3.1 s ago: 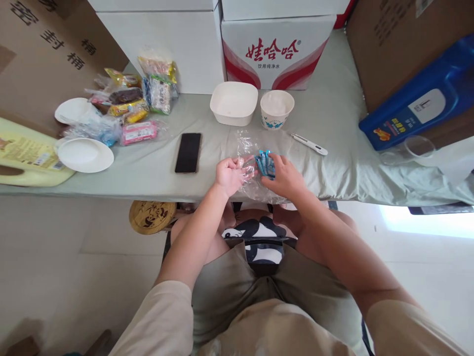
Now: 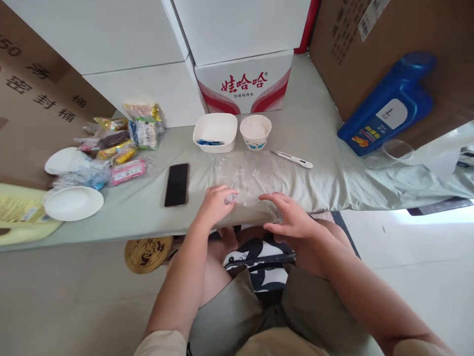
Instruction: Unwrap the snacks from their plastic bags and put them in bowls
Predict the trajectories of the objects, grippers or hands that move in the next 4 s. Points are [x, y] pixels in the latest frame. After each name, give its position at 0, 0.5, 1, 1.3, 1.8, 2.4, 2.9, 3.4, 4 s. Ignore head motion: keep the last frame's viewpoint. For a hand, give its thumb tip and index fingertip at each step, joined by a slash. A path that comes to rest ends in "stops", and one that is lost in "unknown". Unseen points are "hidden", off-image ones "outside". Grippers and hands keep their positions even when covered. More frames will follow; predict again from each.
clear plastic bag: [248, 180] [247, 184] [251, 181] [247, 179] [249, 186] [247, 194] [260, 215] [254, 188] [249, 191]
left hand: [236, 201]/[240, 194] [213, 201]/[201, 208] [226, 198]/[221, 189] [219, 186]/[220, 190] [216, 185]/[214, 190] [214, 191]/[212, 174] [233, 198]/[236, 180] [253, 185]/[252, 177] [239, 188]/[245, 180]
right hand: [262, 226]/[256, 201] [290, 190]/[290, 192] [285, 180]/[282, 185] [293, 175]/[285, 183] [286, 177]/[282, 180] [285, 208]/[272, 184] [254, 209]/[246, 199] [256, 184]/[254, 173] [259, 182]/[260, 180]

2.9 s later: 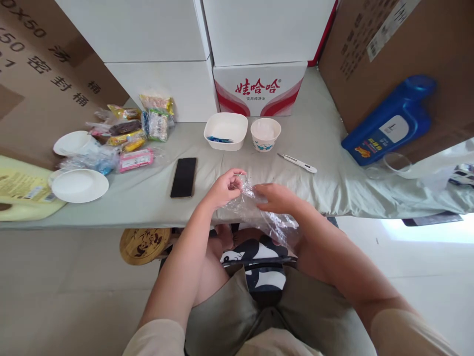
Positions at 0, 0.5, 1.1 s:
clear plastic bag: [265, 211] [262, 184] [257, 186]
left hand: [241, 192]/[245, 175] [262, 181]/[261, 174] [248, 183]/[253, 176]
right hand: [260, 204]/[252, 195] [265, 180]/[263, 170] [268, 179]/[268, 177]

